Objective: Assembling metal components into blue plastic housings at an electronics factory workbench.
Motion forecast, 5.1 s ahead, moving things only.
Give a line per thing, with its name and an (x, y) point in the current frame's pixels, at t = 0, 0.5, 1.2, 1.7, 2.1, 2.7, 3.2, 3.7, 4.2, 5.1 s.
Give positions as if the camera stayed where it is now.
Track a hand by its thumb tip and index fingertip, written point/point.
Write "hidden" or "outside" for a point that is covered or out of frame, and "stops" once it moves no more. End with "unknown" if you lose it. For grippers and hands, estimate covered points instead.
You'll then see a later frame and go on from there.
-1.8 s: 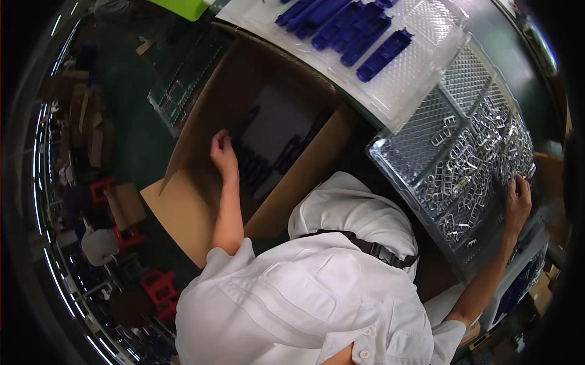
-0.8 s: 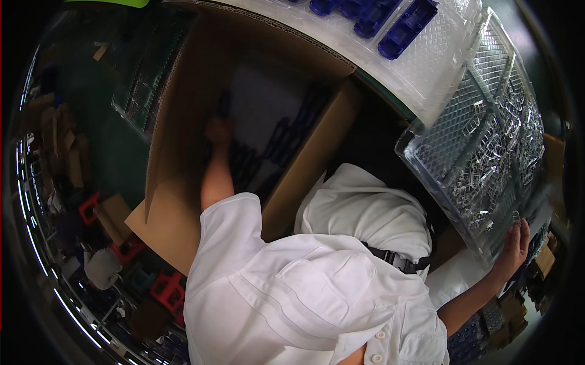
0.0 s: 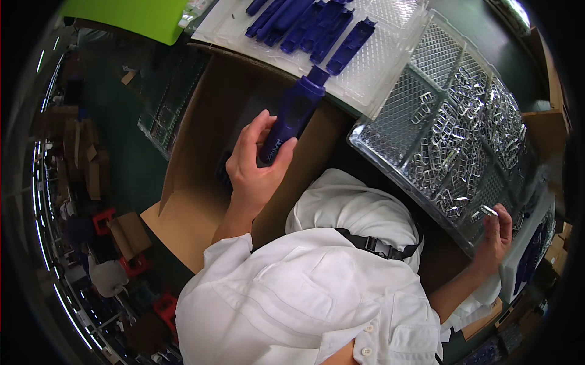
blue plastic housing: (292, 116) (453, 195) (471, 207) (468, 206) (467, 208) (469, 205) (470, 210) (475, 197) (488, 157) hidden
chrome button frame: (488, 211) (481, 221) (475, 208) (465, 210) (459, 208) (462, 205) (477, 216) (483, 209) (498, 169) hidden
left hand: (290, 140)/(268, 110) (435, 184)/(454, 188) (459, 198)/(463, 199) (450, 215)/(457, 208) (452, 214)/(454, 206) (456, 207)/(448, 202) (436, 207)/(457, 180) (442, 193)/(466, 168) (461, 148)/(479, 125) (213, 45)/(220, 19)
right hand: (494, 216)/(498, 209) (489, 225)/(497, 220) (485, 211)/(493, 205) (476, 208)/(485, 208) (470, 209)/(486, 200) (469, 206)/(486, 204) (480, 218)/(497, 224) (486, 213)/(502, 215) (491, 215)/(503, 212) (500, 148)/(502, 137)

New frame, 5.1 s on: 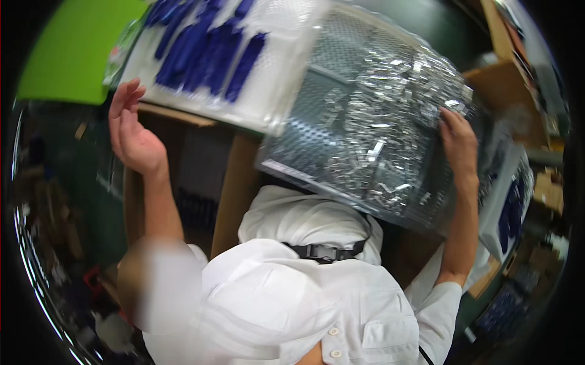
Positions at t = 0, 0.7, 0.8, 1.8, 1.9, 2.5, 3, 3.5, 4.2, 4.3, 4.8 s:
blue plastic housing: hidden hidden hidden (247, 166) (278, 167) (380, 208) (378, 204) (380, 205) (387, 200) (387, 200) (401, 209)
chrome button frame: hidden (463, 156) (463, 159) (433, 200) (426, 208) (391, 210) (384, 204) (384, 204) (383, 203) (383, 202) (400, 204)
left hand: (125, 110)/(127, 82) (231, 196)/(229, 195) (232, 192)/(228, 191) (236, 187)/(248, 143) (260, 184)/(287, 149) (366, 198)/(387, 196) (366, 197)/(382, 194) (368, 201)/(382, 198) (375, 205)/(370, 209) (375, 202)/(367, 209) (373, 222)/(384, 199)
right hand: (447, 123)/(448, 110) (472, 153)/(474, 139) (473, 157)/(475, 143) (444, 199)/(448, 188) (439, 209)/(444, 199) (406, 207)/(414, 204) (402, 201)/(407, 198) (403, 199)/(407, 198) (392, 198)/(413, 192) (392, 198)/(412, 194) (411, 206)/(433, 201)

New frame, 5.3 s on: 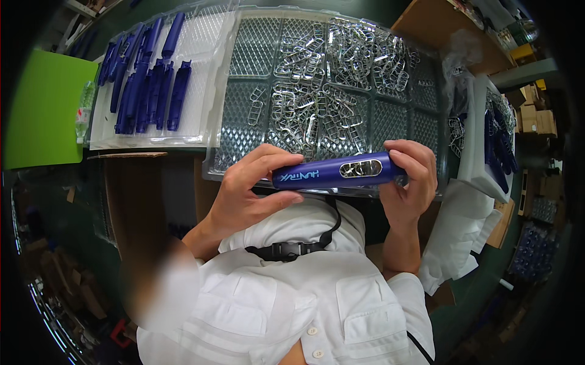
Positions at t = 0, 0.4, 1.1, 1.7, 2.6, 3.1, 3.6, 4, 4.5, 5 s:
blue plastic housing: (338, 172) (345, 157) outside hidden hidden hidden outside stops
blue plastic housing: hidden hidden hidden hidden hidden hidden (264, 166) (353, 185) (350, 180) (355, 180)
chrome button frame: (360, 168) (371, 156) hidden hidden hidden hidden hidden hidden hidden hidden
chrome button frame: hidden hidden hidden hidden (431, 87) (408, 96) (397, 133) (362, 183) (346, 183) (349, 186)
left hand: (299, 197)/(301, 158) (298, 180)/(302, 141) outside (123, 186)/(121, 180) (220, 218)/(213, 214) (189, 215)/(190, 213) (238, 173)/(269, 155) (330, 202)/(358, 175) (326, 199)/(350, 180) (345, 193)/(345, 192)
right hand: (384, 160)/(395, 152) (393, 153)/(406, 138) (420, 149)/(430, 138) (414, 84)/(417, 74) (432, 84)/(436, 83) (411, 92)/(417, 87) (410, 125)/(414, 114) (381, 178)/(387, 170) (365, 172)/(374, 172) (360, 179)/(377, 167)

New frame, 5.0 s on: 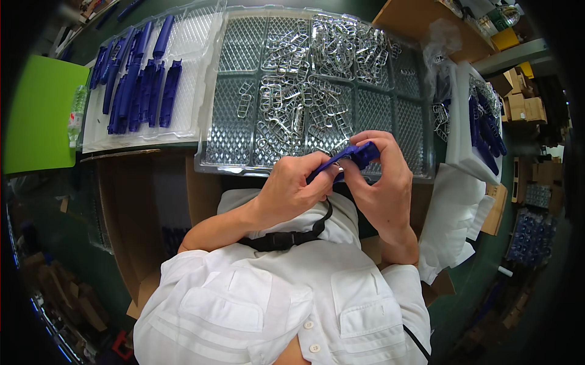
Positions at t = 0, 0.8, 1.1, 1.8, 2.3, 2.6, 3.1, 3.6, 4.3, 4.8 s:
blue plastic housing: (343, 161) (343, 162) (347, 150) (333, 87) outside (121, 12) stops
blue plastic housing: hidden hidden hidden hidden hidden hidden hidden hidden (173, 189) (212, 125)
chrome button frame: (337, 166) (356, 156) (367, 149) (357, 88) hidden hidden hidden hidden hidden hidden
chrome button frame: hidden hidden hidden hidden hidden hidden hidden (407, 71) (403, 128) (416, 140)
left hand: (334, 173)/(334, 174) (315, 183)/(322, 150) (312, 171)/(314, 134) (306, 104)/(307, 71) outside (124, 38)/(114, 27) (191, 229)/(191, 228) (215, 165)/(207, 161) (169, 187)/(176, 186) (179, 138)/(218, 114)
right hand: (347, 159)/(363, 144) (372, 155)/(390, 144) (386, 146)/(401, 139) (404, 132)/(413, 123) (405, 103)/(410, 92) (379, 74)/(384, 74) (386, 58)/(391, 59) (414, 76)/(413, 77) (409, 132)/(410, 126) (427, 143)/(433, 128)

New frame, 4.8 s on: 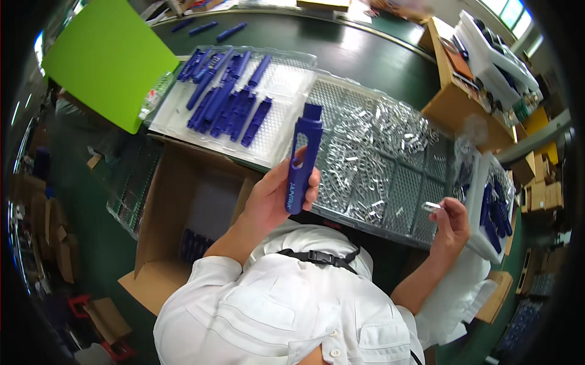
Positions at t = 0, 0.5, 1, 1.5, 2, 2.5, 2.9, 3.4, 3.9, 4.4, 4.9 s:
blue plastic housing: (303, 159) (377, 188) (380, 197) (385, 204) (384, 206) (380, 204) (390, 207) (379, 191) (379, 148) (384, 148) (408, 217)
chrome button frame: (431, 207) (416, 220) (400, 202) (387, 203) (381, 207) (375, 206) (383, 202) (393, 195) (391, 152) (394, 151) (412, 219)
left hand: (277, 157)/(309, 153) (365, 174)/(392, 190) (374, 204)/(382, 194) (368, 217)/(382, 209) (368, 216)/(376, 211) (371, 209)/(366, 215) (366, 212)/(371, 204) (355, 199)/(365, 175) (355, 158)/(363, 134) (360, 158)/(363, 134) (377, 227)/(385, 206)
right hand: (439, 211)/(445, 199) (421, 221)/(430, 210) (410, 205)/(417, 197) (398, 200)/(401, 193) (394, 202)/(408, 185) (384, 203)/(399, 194) (396, 207)/(415, 197) (406, 204)/(423, 192) (417, 220)/(427, 211) (424, 221)/(432, 212) (430, 226)/(429, 198)

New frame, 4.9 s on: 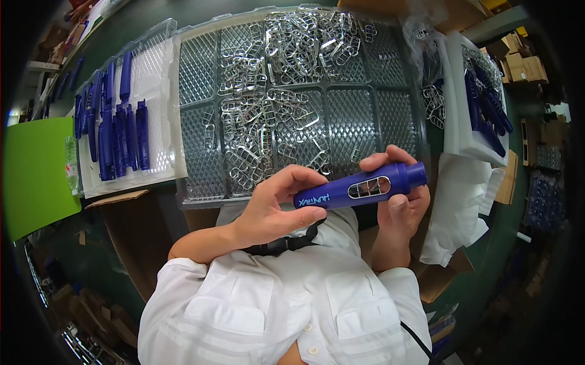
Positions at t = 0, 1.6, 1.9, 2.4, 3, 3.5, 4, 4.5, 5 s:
blue plastic housing: (360, 186) (330, 161) (308, 158) (239, 160) (252, 165) (272, 164) (300, 170) stops
chrome button frame: (368, 188) (330, 159) (372, 146) (472, 57) hidden hidden hidden hidden hidden
chrome button frame: hidden hidden hidden hidden hidden (352, 93) (294, 166) (293, 176) (300, 170)
left hand: (320, 212)/(322, 174) (318, 163)/(325, 173) (288, 152)/(309, 165) (228, 176)/(250, 148) (228, 167)/(263, 152) (248, 167)/(281, 150) (284, 189)/(303, 161) (289, 190)/(307, 171) (295, 177)/(302, 179)
right hand: (397, 204)/(388, 142) (345, 169)/(339, 137) (391, 140)/(379, 121) (468, 58)/(473, 55) (355, 60)/(352, 57) (355, 86)/(349, 66) (315, 162)/(317, 155) (309, 164)/(315, 163) (311, 161)/(319, 139)

